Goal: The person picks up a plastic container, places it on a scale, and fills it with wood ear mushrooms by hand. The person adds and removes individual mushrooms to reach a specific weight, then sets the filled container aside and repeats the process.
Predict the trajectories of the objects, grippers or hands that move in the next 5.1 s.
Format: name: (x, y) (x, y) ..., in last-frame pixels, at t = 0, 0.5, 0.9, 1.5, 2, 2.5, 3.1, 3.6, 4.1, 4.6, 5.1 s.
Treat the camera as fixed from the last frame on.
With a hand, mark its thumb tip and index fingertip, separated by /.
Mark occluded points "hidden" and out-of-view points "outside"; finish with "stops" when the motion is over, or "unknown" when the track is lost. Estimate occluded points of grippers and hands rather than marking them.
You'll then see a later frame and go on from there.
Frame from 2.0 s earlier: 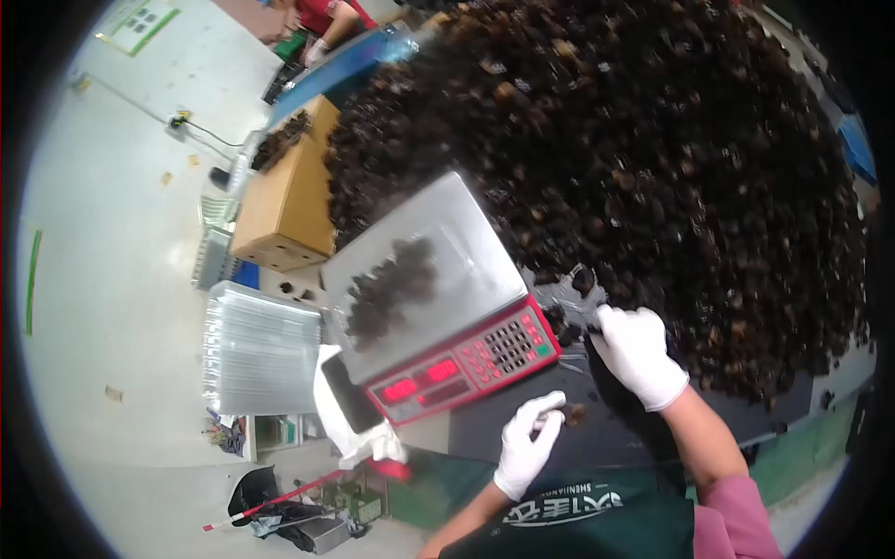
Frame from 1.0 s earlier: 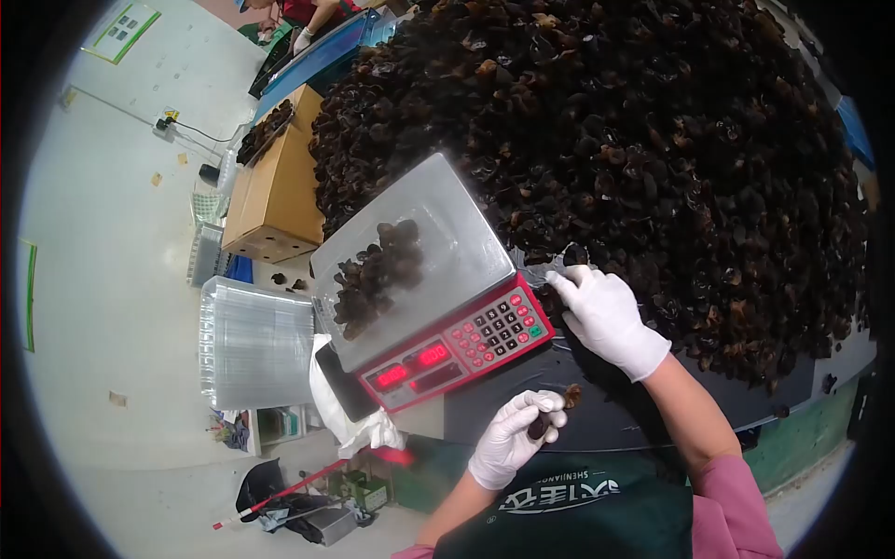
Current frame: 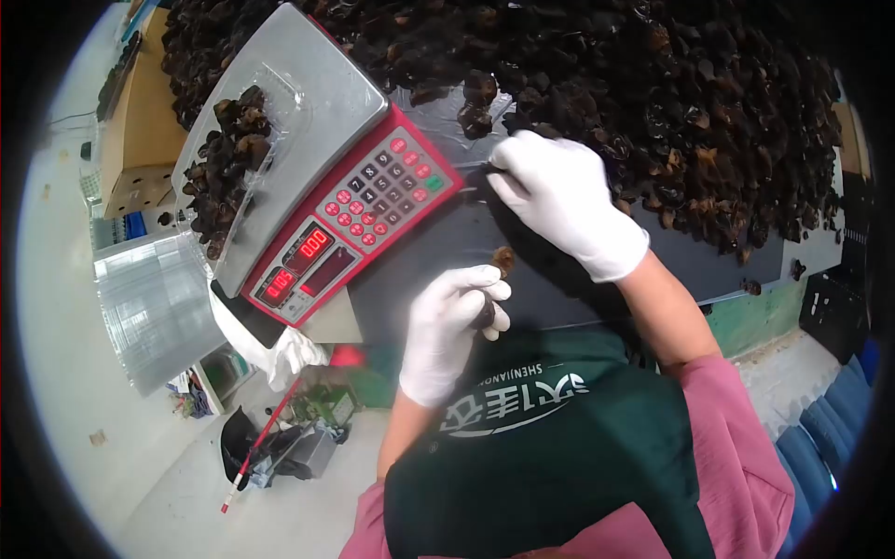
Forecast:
handful of dark wood ear mushrooms: (482, 313) (500, 315) (487, 307) (488, 287) (493, 333) (503, 350) (532, 335) (552, 326) (538, 310) (495, 301) (331, 175)
left hand: (478, 293)/(489, 272) (481, 283)/(517, 288) (471, 289)/(496, 270) (403, 263)/(472, 232) (475, 304)/(504, 319) (498, 328)/(526, 303) (529, 285)/(563, 302) (555, 277)/(587, 282) (521, 264)/(569, 268) (461, 248)/(517, 251) (239, 80)/(221, 63)
right hand: (498, 177)/(507, 171) (510, 167)/(516, 161) (512, 216)/(510, 200) (507, 146)/(498, 117) (621, 244)/(622, 222) (582, 248)/(583, 233) (628, 242)/(618, 222) (629, 303)/(625, 296) (608, 276)/(607, 251) (597, 271)/(586, 259) (594, 261)/(583, 253)

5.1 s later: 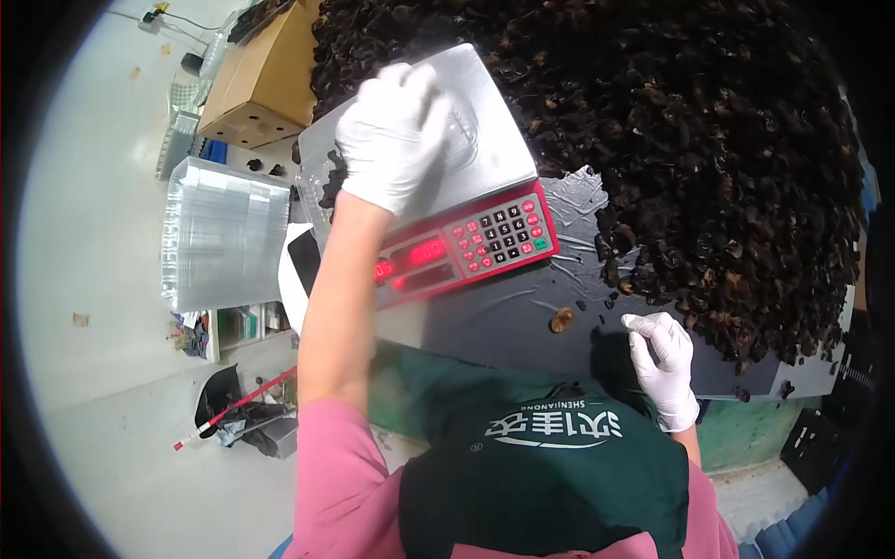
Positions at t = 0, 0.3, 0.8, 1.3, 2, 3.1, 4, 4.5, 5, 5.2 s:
handful of dark wood ear mushrooms: (468, 205) (414, 127) (414, 127) hidden hidden hidden hidden hidden hidden hidden
small bunch of wood ear mushrooms: hidden hidden hidden hidden hidden (596, 298) (593, 346) (559, 353) (544, 368) (550, 376)
small dark wood ear mushroom: hidden hidden hidden hidden hidden hidden (634, 338) (630, 344) (646, 330) (664, 332)
left hand: (442, 100)/(430, 76) (400, 85)/(388, 57) (264, 269)/(274, 245) (546, 331)/(554, 298) (529, 323)/(538, 298) (552, 292)/(555, 286) (582, 338)/(591, 337) (562, 330)/(584, 337) (549, 337)/(564, 360) (577, 351)/(580, 359)
right hand: (634, 334)/(631, 324) (640, 337)/(637, 328) (657, 302)/(656, 279) (599, 353)/(589, 332) (603, 249)/(606, 247) (611, 312)/(622, 303) (608, 359)/(608, 345) (644, 344)/(647, 334) (657, 331)/(652, 333) (682, 329)/(673, 339)

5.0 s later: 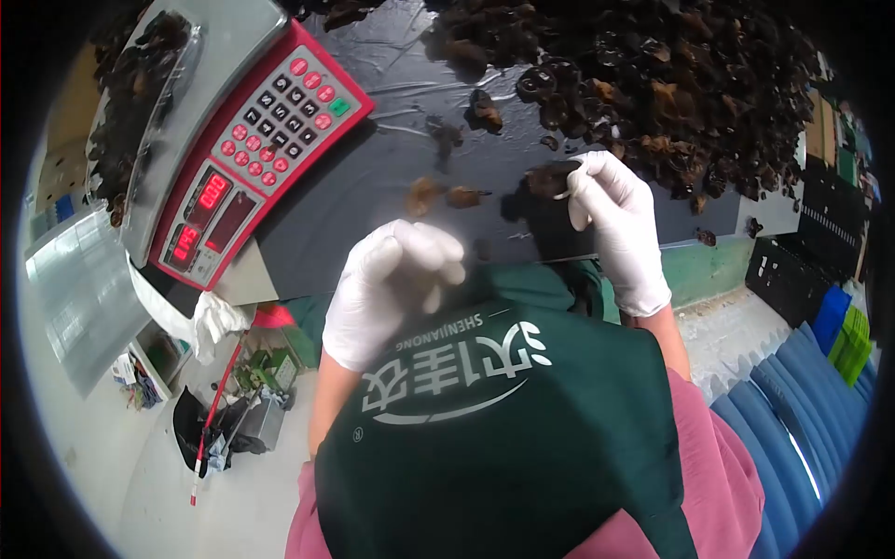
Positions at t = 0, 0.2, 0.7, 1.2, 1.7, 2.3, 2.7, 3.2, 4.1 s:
small bunch of wood ear mushrooms: (408, 279) (425, 285) (426, 282) (427, 284) (417, 278) (427, 204) (90, 185) (117, 172) hidden
small dark wood ear mushroom: (551, 179) (581, 176) (545, 240) (499, 246) stops
left hand: (382, 239)/(428, 261) (441, 243)/(456, 250) (446, 241)/(466, 226) (449, 240)/(466, 226) (432, 232)/(452, 217) (400, 213)/(431, 187) (96, 191)/(82, 165) (64, 207)/(73, 199) (78, 174)/(78, 155)
right hand: (568, 176)/(562, 181) (608, 168)/(599, 185) (564, 231)/(558, 236) (568, 184)/(556, 173) (497, 195)/(489, 157) (473, 216)/(461, 120) (493, 175)/(470, 103) (514, 155)/(493, 110) (479, 171)/(453, 133)

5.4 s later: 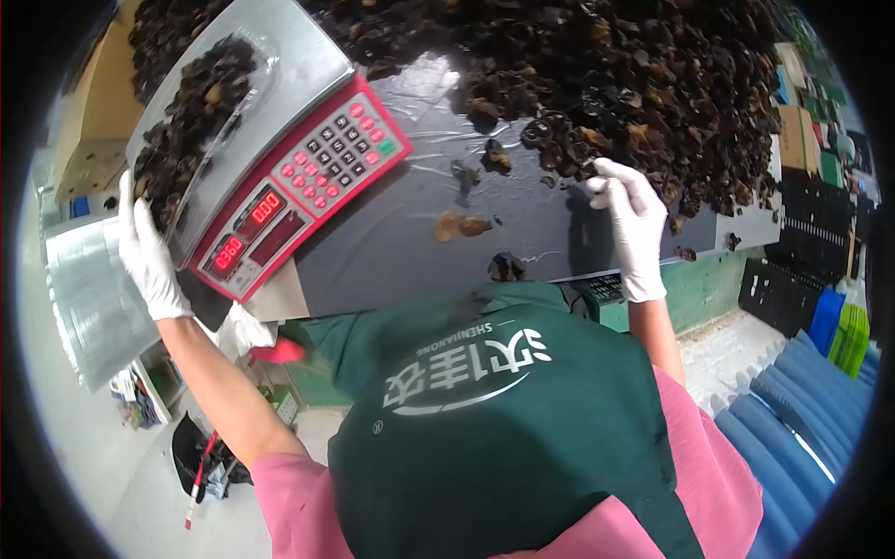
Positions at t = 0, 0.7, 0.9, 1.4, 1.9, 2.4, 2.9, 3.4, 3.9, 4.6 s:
large brown wood ear mushroom: (562, 151) (562, 151) (563, 152) (548, 157) (438, 181) (224, 111) (197, 133) stops
left hand: (137, 200)/(128, 173) (466, 202)/(472, 178) (475, 194)/(504, 205) (477, 198)/(503, 196) (401, 194)/(407, 169) (216, 226)/(227, 195) (289, 280)/(291, 252) (382, 270)/(364, 248) (169, 166)/(141, 138) (115, 258)/(98, 243)
right hand: (608, 181)/(599, 162) (530, 188)/(520, 193) (558, 184)/(561, 166) (572, 162)/(563, 161) (467, 176)/(446, 161) (181, 117)/(177, 110) (209, 61)/(208, 47) (385, 72)/(377, 65) (222, 70)/(221, 58) (385, 223)/(368, 205)

